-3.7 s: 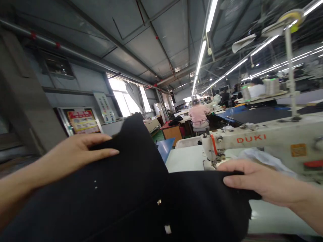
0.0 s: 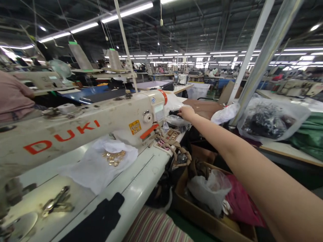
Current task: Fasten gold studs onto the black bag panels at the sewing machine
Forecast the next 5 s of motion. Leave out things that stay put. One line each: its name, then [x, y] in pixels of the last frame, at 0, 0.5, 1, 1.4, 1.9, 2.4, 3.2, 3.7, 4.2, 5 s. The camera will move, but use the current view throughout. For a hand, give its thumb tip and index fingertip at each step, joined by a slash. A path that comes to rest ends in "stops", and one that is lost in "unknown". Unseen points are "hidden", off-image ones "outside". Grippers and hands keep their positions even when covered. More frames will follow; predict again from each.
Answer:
small black fabric strip: hidden [182, 111] [129, 160] outside outside outside outside outside outside outside
small gold metal ring: hidden hidden hidden hidden hidden hidden [74, 181] outside outside outside
right hand: [178, 114]/[180, 113] [182, 108]/[182, 107] [102, 201]/[88, 206] outside outside [93, 166]/[91, 168] [80, 180]/[76, 184] outside outside outside

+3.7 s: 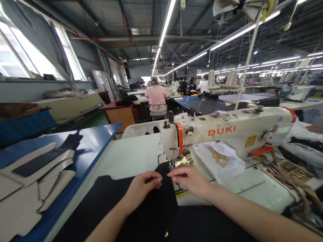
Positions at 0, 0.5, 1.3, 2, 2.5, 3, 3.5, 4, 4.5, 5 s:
small black fabric strip: [161, 179] [162, 180] [166, 183] [162, 184] [163, 186] [165, 182] [167, 181] [167, 181] [167, 181] [167, 187]
small gold metal ring: [168, 175] [169, 181] [166, 180] [166, 182] [164, 186] [166, 183] [167, 183] [169, 182] [169, 183] hidden
left hand: [163, 179]/[162, 179] [165, 180]/[164, 183] [166, 179]/[163, 182] [168, 183]/[162, 184] [163, 188]/[161, 187] [167, 186]/[163, 178] [169, 185]/[165, 183] [169, 185]/[168, 182] [168, 184]/[168, 186] [167, 189]/[165, 192]
right hand: [171, 180]/[167, 177] [169, 181]/[170, 178] [166, 181]/[167, 180] [164, 181]/[167, 181] [165, 189]/[166, 190] [167, 182]/[169, 186] [168, 184]/[169, 181] [168, 182]/[170, 182] [169, 183]/[169, 183] [171, 187]/[171, 189]

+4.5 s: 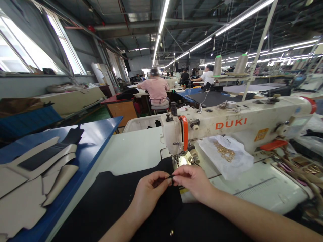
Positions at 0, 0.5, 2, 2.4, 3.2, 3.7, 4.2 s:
black bag panel: [154, 218] [154, 218] [164, 239] [164, 238] [166, 237] [167, 232] [168, 223]
left hand: [172, 180]/[172, 181] [171, 185]/[169, 187] [173, 179]/[175, 181] stops
right hand: [173, 179]/[172, 178] [175, 182]/[174, 185] [175, 176]/[175, 182] [182, 176]/[178, 178] [182, 185]/[180, 184] [185, 211]/[178, 211] [184, 206]/[178, 199]

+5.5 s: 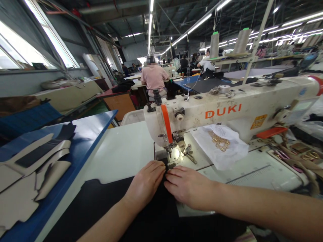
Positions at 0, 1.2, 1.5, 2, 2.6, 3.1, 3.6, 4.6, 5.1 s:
black bag panel: [151, 218] [160, 194] [160, 193] [159, 199] [156, 201] stops
small black fabric strip: [166, 167] [170, 154] [171, 154] [170, 155] [171, 154] hidden hidden hidden hidden
left hand: [165, 171]/[168, 170] [168, 159]/[173, 157] stops
right hand: [170, 194]/[166, 186] [174, 173]/[171, 171] [174, 173]/[171, 171] [175, 173]/[171, 170] [177, 156]/[174, 158] [174, 151]/[172, 153] [177, 149]/[176, 151] [176, 159]/[173, 158] [180, 178]/[175, 177]

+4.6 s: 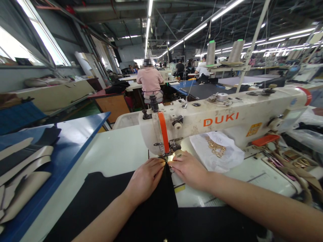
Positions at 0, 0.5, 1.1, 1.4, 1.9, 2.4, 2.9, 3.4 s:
black bag panel: [150, 215] [150, 217] [150, 216] [151, 214] [152, 210] [153, 207] [152, 207] [151, 210]
right hand: [172, 168]/[169, 167] [177, 190]/[171, 188] [171, 191]/[164, 186] [171, 191]/[164, 186] [172, 189]/[164, 185] [171, 187]/[164, 183] stops

